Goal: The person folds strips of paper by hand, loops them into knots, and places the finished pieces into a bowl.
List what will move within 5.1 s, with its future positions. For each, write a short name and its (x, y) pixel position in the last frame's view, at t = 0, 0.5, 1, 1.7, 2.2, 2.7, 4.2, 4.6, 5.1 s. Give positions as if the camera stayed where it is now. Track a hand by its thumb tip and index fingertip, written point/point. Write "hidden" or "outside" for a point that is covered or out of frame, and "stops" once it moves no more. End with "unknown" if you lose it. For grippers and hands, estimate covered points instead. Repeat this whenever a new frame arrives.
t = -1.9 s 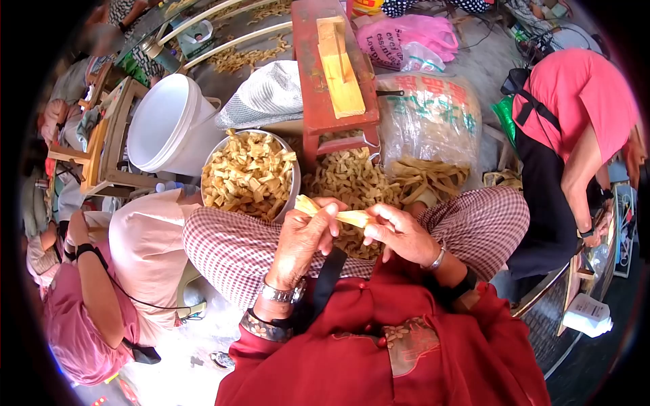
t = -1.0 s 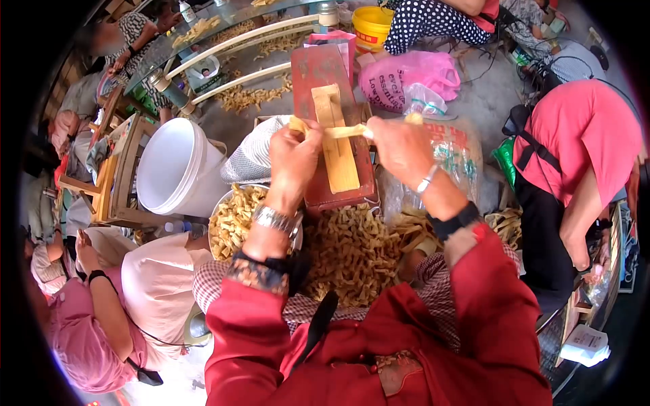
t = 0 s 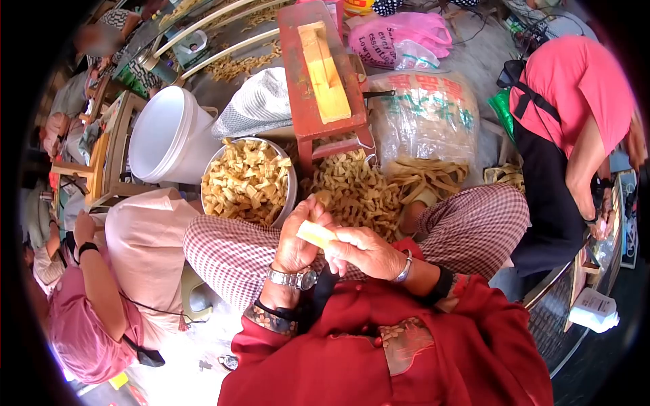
short yellow paper strip: (316, 233) (347, 219) (346, 238) (339, 236) (337, 236) (344, 234) (348, 269) (352, 247) (351, 219)
left hand: (305, 198)/(318, 207) (325, 216)/(332, 239) (339, 231)/(333, 228) (348, 237)/(344, 201) (318, 215)/(351, 218) (327, 208)/(343, 215) (348, 240)/(365, 265) (349, 253)/(369, 246) (352, 219)/(360, 213)
right hand: (331, 242)/(327, 254) (346, 197)/(336, 202) (339, 218)/(339, 237) (347, 221)/(343, 220) (361, 221)/(363, 218) (369, 230)/(384, 229) (369, 265)/(370, 256) (362, 231)/(343, 211) (355, 224)/(350, 191)

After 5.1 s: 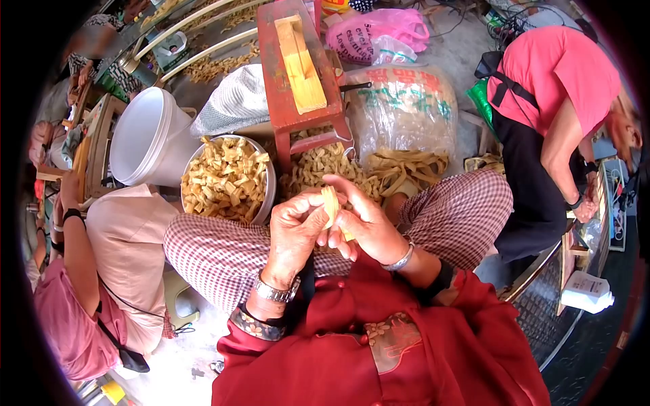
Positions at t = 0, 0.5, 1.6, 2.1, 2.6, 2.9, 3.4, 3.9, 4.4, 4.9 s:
short yellow paper strip: (330, 206) (326, 198) (339, 198) (340, 196) (342, 208) (346, 215) (349, 205) (363, 202) (351, 202) (352, 197)
left hand: (331, 205)/(339, 200) (320, 187)/(327, 186) (339, 217)/(343, 190) (335, 209)/(338, 191) (336, 211)/(342, 201) (344, 217)/(343, 197) (343, 214)/(343, 200) (348, 229)/(356, 200) (343, 216)/(339, 175) (333, 207)/(337, 206)
right hand: (334, 211)/(327, 179) (330, 219)/(337, 209) (338, 201)/(344, 191) (344, 202)/(341, 195) (359, 188)/(344, 203) (354, 196)/(342, 212) (357, 192)/(352, 198) (377, 180)/(375, 184) (354, 189)/(347, 202) (366, 183)/(363, 186)

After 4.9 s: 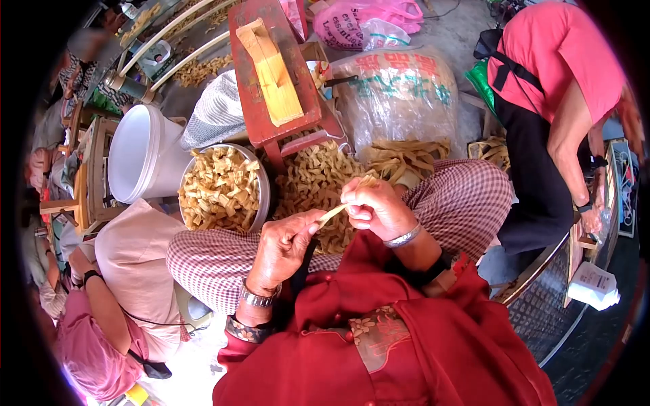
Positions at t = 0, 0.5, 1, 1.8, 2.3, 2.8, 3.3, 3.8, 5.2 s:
short yellow paper strip: (335, 211) (279, 97) (272, 61) (252, 73) (269, 62) (244, 76) (246, 105) (286, 170) hidden
left hand: (316, 223)/(321, 220) (247, 99)/(254, 106) (251, 65)/(249, 71) (242, 65)/(248, 68) (254, 62)/(251, 62) (232, 66)/(240, 76) (237, 81)/(248, 104) (291, 155)/(286, 167) (318, 181)/(310, 180)
right hand: (349, 194)/(347, 197) (304, 77)/(302, 81) (292, 51)/(290, 52) (283, 74)/(293, 81) (285, 55)/(285, 58) (307, 53)/(303, 55) (330, 55)/(329, 55) (381, 144)/(381, 148) (365, 222)/(371, 215)

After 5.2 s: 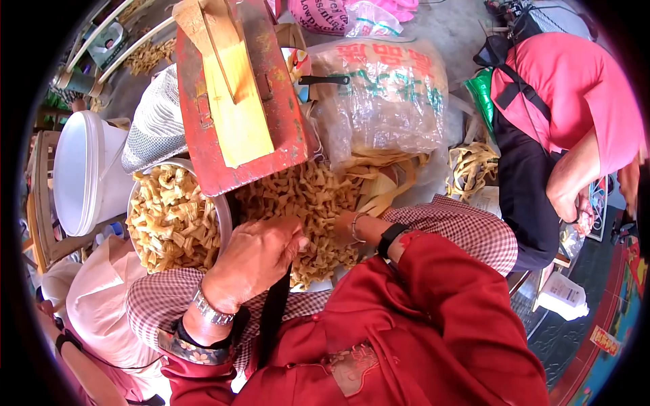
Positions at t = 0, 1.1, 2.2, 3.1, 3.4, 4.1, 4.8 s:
long yellow paper strip: (381, 198) (365, 213) (356, 236) (352, 214) (353, 210) (351, 198) (375, 158)
left hand: (301, 239)/(289, 235) (332, 241)/(325, 247) (322, 256)/(300, 255) (311, 222)/(315, 198) (312, 235)/(327, 202) (316, 225)/(334, 200) (340, 240)/(340, 203)
right hand: (341, 244)/(346, 235) (301, 303)/(296, 296) (292, 323)/(290, 314) (292, 301)/(287, 292) (288, 296)/(277, 289) (298, 263)/(299, 252) (401, 131)/(399, 124)

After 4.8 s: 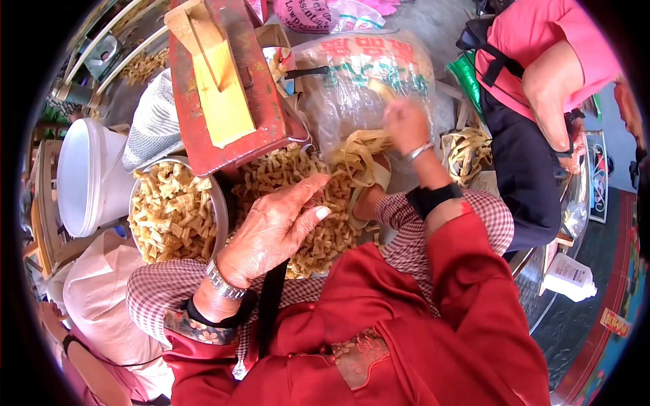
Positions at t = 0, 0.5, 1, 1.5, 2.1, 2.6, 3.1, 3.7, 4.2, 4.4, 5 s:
long yellow paper strip: (364, 144) (373, 141) (372, 147) (355, 161) (341, 194) (313, 212) (301, 234) (247, 211) (196, 220) (219, 212) (248, 207)
left hand: (323, 212)/(322, 178) (311, 212)/(309, 184) (310, 210)/(307, 186) (305, 225)/(299, 218) (288, 203)/(304, 212) (281, 205)/(287, 194) (276, 236)/(296, 225) (212, 209)/(213, 186) (179, 183)/(200, 168) (196, 168)/(221, 141) (248, 174)/(232, 118)
right hand: (386, 115)/(384, 109) (360, 180)/(364, 169) (351, 175)/(350, 180) (336, 204)/(337, 201) (275, 273)/(256, 234) (282, 278)/(272, 271) (316, 214)/(306, 182) (227, 161)/(246, 182) (200, 194)/(210, 200) (223, 184)/(229, 198) (237, 158)/(224, 173)

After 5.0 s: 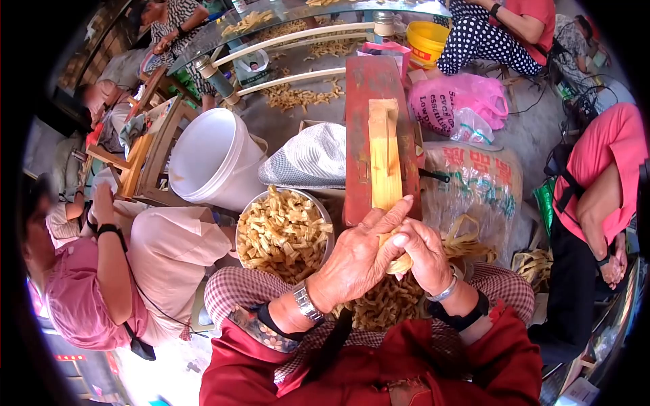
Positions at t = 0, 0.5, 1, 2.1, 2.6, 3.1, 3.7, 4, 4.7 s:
long yellow paper strip: (396, 256) (390, 246) (395, 250) (372, 238) (389, 196) (409, 159) (409, 275) (397, 253) (387, 259)
left hand: (406, 238)/(401, 202) (374, 216)/(397, 211) (379, 214)/(419, 234) (377, 221)/(373, 227) (357, 169)/(354, 179) (370, 126)/(364, 139) (402, 262)/(398, 281) (398, 260)/(404, 257) (383, 256)/(376, 228)
right hand: (405, 228)/(383, 230) (415, 224)/(407, 220) (427, 224)/(408, 222) (388, 257)/(391, 244) (420, 202)/(424, 209) (421, 159)/(428, 164) (346, 339)/(360, 328) (407, 255)/(407, 251) (397, 269)/(395, 252)

